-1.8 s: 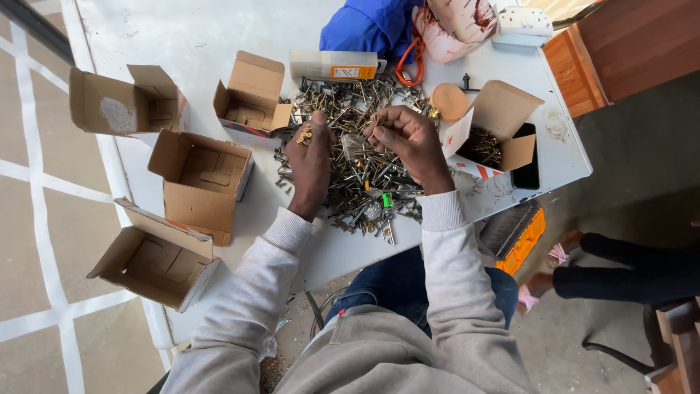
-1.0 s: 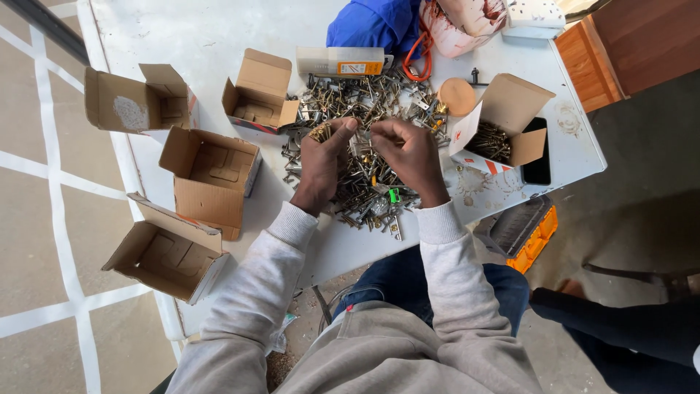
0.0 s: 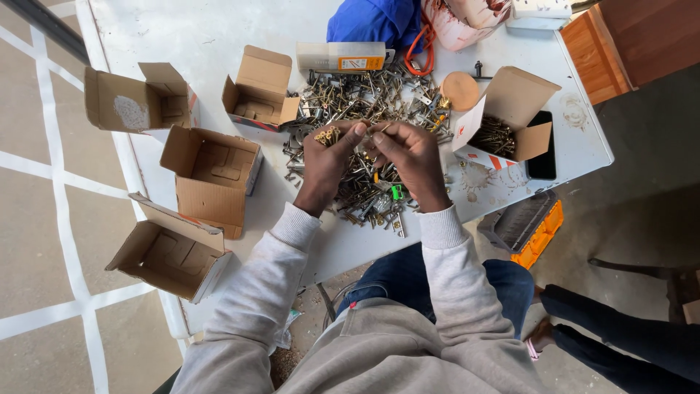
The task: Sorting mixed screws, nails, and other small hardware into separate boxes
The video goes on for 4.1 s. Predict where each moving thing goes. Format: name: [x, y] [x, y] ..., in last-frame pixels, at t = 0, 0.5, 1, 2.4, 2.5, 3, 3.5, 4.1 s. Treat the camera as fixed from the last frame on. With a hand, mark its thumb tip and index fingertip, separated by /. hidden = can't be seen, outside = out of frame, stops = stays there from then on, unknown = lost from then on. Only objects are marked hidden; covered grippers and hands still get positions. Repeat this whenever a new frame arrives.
bunch of brass screws: [327, 136] [336, 142] [337, 148] [325, 133] [323, 134] [324, 135] [345, 151] [350, 152]
left hand: [367, 123]/[368, 124] [378, 135]/[378, 129] [381, 141]/[381, 134] [331, 110]/[354, 141] [336, 112]/[347, 146] [338, 113]/[337, 154] [389, 157]/[376, 152] [381, 148]/[377, 153]
right hand: [375, 135]/[371, 134] [376, 145]/[370, 149] [382, 146]/[372, 153] [416, 152]/[421, 148] [414, 153]/[418, 148] [427, 149]/[424, 142] [407, 160]/[410, 152] [372, 169]/[377, 162]

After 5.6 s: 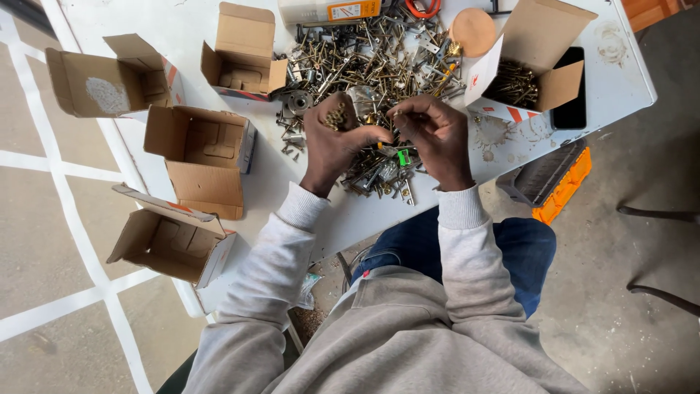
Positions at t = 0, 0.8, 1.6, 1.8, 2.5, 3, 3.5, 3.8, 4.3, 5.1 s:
bunch of brass screws: [335, 116] [301, 103] [346, 138] [348, 136] [328, 112] [294, 103] [291, 103] [289, 103] [291, 103] [315, 103]
long brass screw: hidden hidden hidden hidden hidden [389, 110] [376, 107] [376, 110] [382, 98] [364, 104]
left hand: [395, 129]/[350, 128] [315, 86]/[335, 113] [380, 125]/[352, 141] [389, 142]/[355, 136] [354, 107]/[352, 105] [308, 75]/[319, 105] [302, 73]/[315, 108] [300, 71]/[312, 108] [302, 73]/[316, 105] [331, 81]/[360, 99]
right hand: [397, 116]/[397, 110] [409, 109]/[409, 110] [391, 127]/[398, 124] [374, 139]/[379, 132] [361, 129]/[364, 133] [394, 121]/[382, 93] [389, 108]/[389, 103] [382, 106]/[378, 108] [379, 105]/[370, 108] [365, 116]/[377, 96]

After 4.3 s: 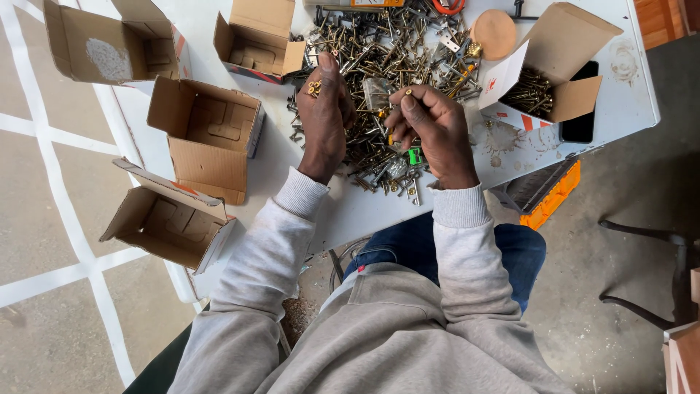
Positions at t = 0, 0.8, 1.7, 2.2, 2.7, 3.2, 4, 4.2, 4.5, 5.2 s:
bunch of brass screws: [314, 89] [339, 92] [366, 95] [344, 88] [369, 101] [382, 109] [400, 120] [404, 123] [568, 68] hidden
long brass screw: [408, 93] [390, 97] hidden hidden hidden hidden hidden hidden hidden hidden
left hand: [329, 58]/[338, 93] [361, 70]/[386, 92] [343, 67]/[390, 70] [327, 67]/[365, 55] [376, 105]/[372, 60] [402, 112]/[416, 69] [427, 129]/[398, 57] [413, 122]/[389, 54] [402, 94]/[386, 65] [369, 78]/[366, 80]
right hand: [404, 100]/[393, 102] [390, 110]/[404, 90] [359, 112]/[356, 92] [358, 100]/[350, 71] [371, 104]/[369, 127] [385, 124]/[376, 117] [396, 128]/[384, 139] [417, 123]/[403, 135] [552, 74]/[558, 79] [512, 94]/[519, 81]

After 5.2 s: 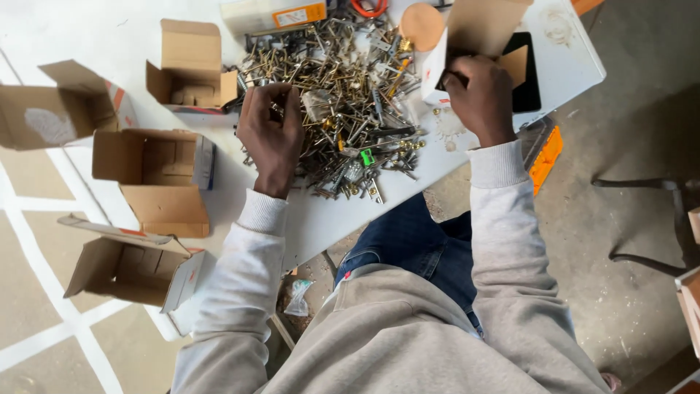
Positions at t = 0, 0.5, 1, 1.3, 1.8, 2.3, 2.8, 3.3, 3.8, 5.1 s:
small open cardboard box with red and black side: [191, 77] [191, 77] [171, 74] [162, 77] [160, 88] stops
left hand: [294, 91]/[291, 93] [293, 100]/[284, 108] [229, 82]/[233, 92] [206, 79]/[220, 89] [213, 81]/[227, 90] [211, 84]/[225, 94] [212, 86]/[225, 97] [327, 117]/[319, 107] [332, 119]/[323, 118] [335, 120]/[331, 114]
right hand: [444, 79]/[449, 66] [445, 77]/[441, 78] [284, 101]/[273, 83] [331, 64]/[335, 66] [282, 85]/[264, 61] [319, 118]/[306, 116] [301, 122]/[303, 109] [338, 108]/[344, 96] [338, 119]/[333, 109] [349, 115]/[350, 111]

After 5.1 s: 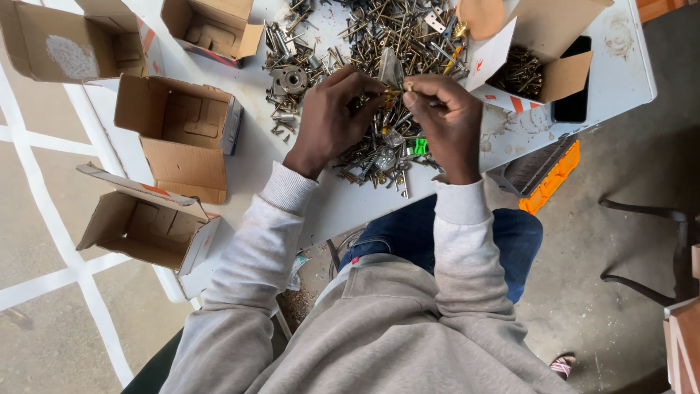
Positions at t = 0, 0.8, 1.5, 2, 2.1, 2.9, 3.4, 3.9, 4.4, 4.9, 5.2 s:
small bunch of brass screws: [385, 92] [380, 97] [335, 59] [373, 92] [372, 92] [364, 76] [321, 45] [370, 84] [327, 47] [314, 45] [314, 42]
left hand: [385, 98]/[383, 91] [388, 99]/[386, 85] [348, 63]/[342, 60] [382, 98]/[379, 83] [381, 99]/[378, 83] [372, 85]/[374, 68] [333, 50]/[337, 47] [379, 94]/[379, 78] [336, 57]/[342, 55] [327, 47]/[333, 43] [327, 45]/[333, 47]
right hand: [404, 94]/[404, 90] [384, 103]/[387, 87] [367, 96]/[369, 94] [396, 94]/[397, 86] [393, 94]/[393, 86] [364, 93]/[361, 90] [362, 98]/[362, 99] [398, 82]/[395, 77] [405, 72]/[403, 73] [381, 94]/[390, 86] [380, 95]/[389, 101]

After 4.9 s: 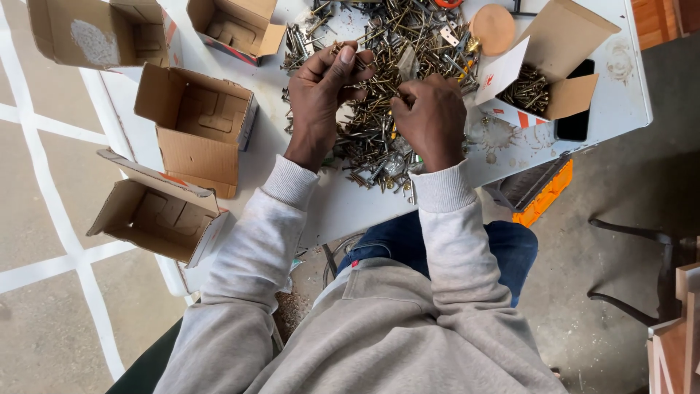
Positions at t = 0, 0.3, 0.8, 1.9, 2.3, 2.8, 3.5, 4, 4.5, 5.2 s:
small bunch of brass screws: [338, 49] [339, 46] [352, 51] [390, 82] [391, 83] [383, 76] [390, 84] [384, 87] [356, 57] [353, 60]
left hand: [352, 52]/[356, 49] [352, 50]/[356, 52] [363, 56]/[365, 64] [404, 86]/[402, 83] [399, 91]/[398, 87] [396, 83]/[392, 92] [401, 93]/[395, 94] [397, 98]/[391, 93] [354, 56]/[366, 52] [363, 60]/[374, 61]
right hand: [394, 102]/[403, 94] [394, 102]/[402, 109] [412, 94]/[415, 95] [428, 92]/[435, 86] [404, 98]/[407, 94] [406, 101]/[399, 96] [404, 100]/[403, 93] [395, 106]/[392, 102] [440, 113]/[436, 114] [410, 98]/[413, 106]

